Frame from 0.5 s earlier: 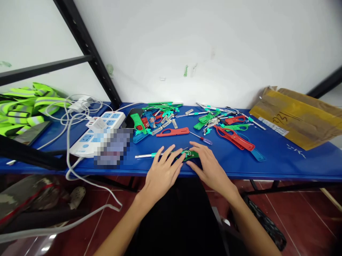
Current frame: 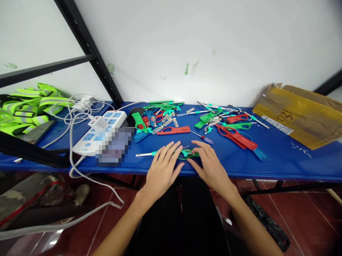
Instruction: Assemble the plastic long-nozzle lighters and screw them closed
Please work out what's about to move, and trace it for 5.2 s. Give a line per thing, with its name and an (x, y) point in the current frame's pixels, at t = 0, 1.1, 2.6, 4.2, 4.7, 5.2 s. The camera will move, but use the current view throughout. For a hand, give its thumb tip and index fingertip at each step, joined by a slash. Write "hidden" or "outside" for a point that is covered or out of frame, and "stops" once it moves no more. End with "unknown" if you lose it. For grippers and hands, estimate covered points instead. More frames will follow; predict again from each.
clear lighter fuel tank: (190, 110) (190, 110) (190, 110) (193, 97) (195, 100) (192, 102)
left hand: (182, 162)/(184, 146) (180, 160)/(185, 151) (178, 160)/(182, 150) (198, 99)/(199, 98) (199, 103)/(197, 100) (196, 104)/(194, 102)
right hand: (190, 159)/(190, 154) (232, 138)/(227, 133) (202, 114)/(196, 111) (204, 99)/(202, 98) unknown

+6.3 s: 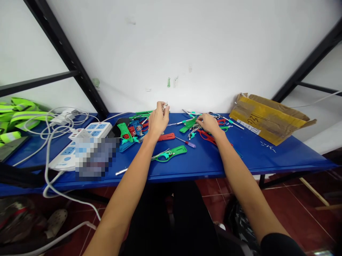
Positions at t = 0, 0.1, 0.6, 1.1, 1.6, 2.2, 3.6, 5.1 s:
clear lighter fuel tank: (165, 107) (165, 107) (167, 108) (170, 111) (171, 111) (172, 110) hidden (176, 113)
green lighter shell half: (191, 122) (192, 124) hidden hidden hidden hidden (221, 130) (221, 130)
left hand: (167, 108)/(166, 106) (167, 108)/(167, 108) (169, 110)/(169, 109) (172, 111)/(171, 110) (173, 111)/(172, 110) (175, 111)/(174, 110) (174, 108)/(177, 114) (177, 116)/(180, 116)
right hand: (197, 120)/(197, 122) (199, 122)/(199, 123) (200, 120)/(198, 121) (196, 121)/(198, 121) (194, 122)/(197, 120) (191, 122)/(192, 120) (181, 115)/(181, 116) (182, 111)/(182, 111)

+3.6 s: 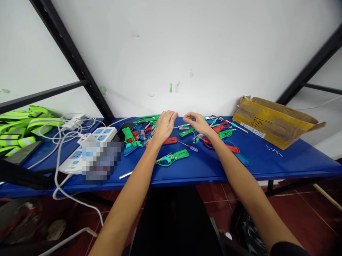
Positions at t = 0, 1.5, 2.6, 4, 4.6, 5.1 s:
left hand: (176, 113)/(179, 119) (179, 120)/(182, 120) (181, 122)/(183, 121) (179, 122)/(182, 122) (179, 120)/(180, 119) (174, 122)/(178, 120)
right hand: (183, 119)/(183, 121) (184, 116)/(184, 116) (184, 119)/(185, 115) (184, 122)/(181, 123) (183, 119)/(180, 118) (175, 121)/(168, 117)

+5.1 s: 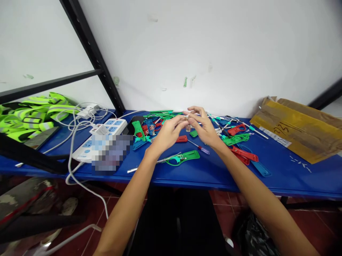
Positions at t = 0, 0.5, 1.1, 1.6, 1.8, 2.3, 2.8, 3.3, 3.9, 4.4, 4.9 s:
green lighter body with metal nozzle: (181, 158) (182, 157) (182, 165) (182, 166) (181, 169) stops
clear lighter fuel tank: (188, 116) (193, 144) (193, 156) (191, 159) (192, 160) (191, 161) (190, 164) (190, 163) (189, 164) (187, 164) (186, 166)
left hand: (188, 120)/(193, 119) (180, 149)/(183, 151) (181, 157)/(180, 161) (178, 159)/(180, 159) (176, 159)/(178, 159) (178, 162)/(180, 162) (178, 162)/(180, 162) (179, 164)/(181, 163) stops
right hand: (190, 119)/(182, 114) (189, 146)/(185, 139) (190, 156)/(188, 152) (191, 162)/(183, 154) (190, 164)/(187, 154) (190, 165)/(186, 159) (188, 167)/(185, 163) (188, 167)/(185, 162) (188, 167)/(185, 164) (188, 167)/(184, 164) (186, 168)/(182, 165)

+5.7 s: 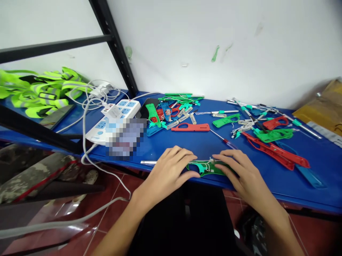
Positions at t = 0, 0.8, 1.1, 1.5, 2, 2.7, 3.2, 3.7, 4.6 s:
green lighter body with metal nozzle: (205, 168) (210, 167) (209, 166) (210, 165) (212, 168) (212, 177) (214, 172) (215, 169) (212, 165)
clear lighter fuel tank: (217, 162) (222, 162) (221, 162) (220, 158) (222, 155) (223, 173) (225, 170) (226, 170) (222, 165)
left hand: (200, 177)/(198, 160) (199, 173)/(201, 163) (199, 173)/(201, 162) (201, 174)/(202, 164) (200, 174)/(203, 165) (206, 181)/(202, 169) (212, 176)/(207, 165) (211, 171)/(207, 161) (209, 171)/(205, 159)
right hand: (218, 166)/(211, 157) (227, 164)/(215, 159) (231, 168)/(215, 162) (227, 162)/(213, 158) (225, 155)/(212, 158) (231, 174)/(218, 172) (231, 179)/(220, 172) (229, 175)/(220, 169) (228, 171)/(218, 162)

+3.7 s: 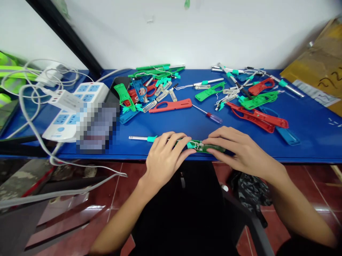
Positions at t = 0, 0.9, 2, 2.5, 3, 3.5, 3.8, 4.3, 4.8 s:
green lighter body with metal nozzle: (197, 146) (194, 143) (188, 135) (189, 134) (191, 135) (189, 134) (189, 133) (189, 134) (188, 137)
clear lighter fuel tank: (207, 146) (203, 141) (198, 133) (200, 132) (201, 131) (198, 130) (199, 129) (202, 132) (202, 132)
green lighter shell cover: (209, 92) (209, 92) (209, 92) (209, 92) (209, 92) (209, 92) (209, 92) (209, 92) (209, 101)
left hand: (193, 149)/(189, 140) (191, 149)/(186, 138) (184, 140)/(180, 133) (186, 140)/(180, 133) (173, 140)/(169, 131) (165, 138)/(168, 133) (165, 138)/(171, 135) stops
right hand: (209, 150)/(201, 145) (209, 146)/(199, 139) (228, 148)/(203, 129) (213, 141)/(203, 127) (211, 137)/(200, 130) (211, 137)/(201, 128) (212, 136)/(199, 125) (206, 118)/(202, 103) (204, 97)/(197, 96)

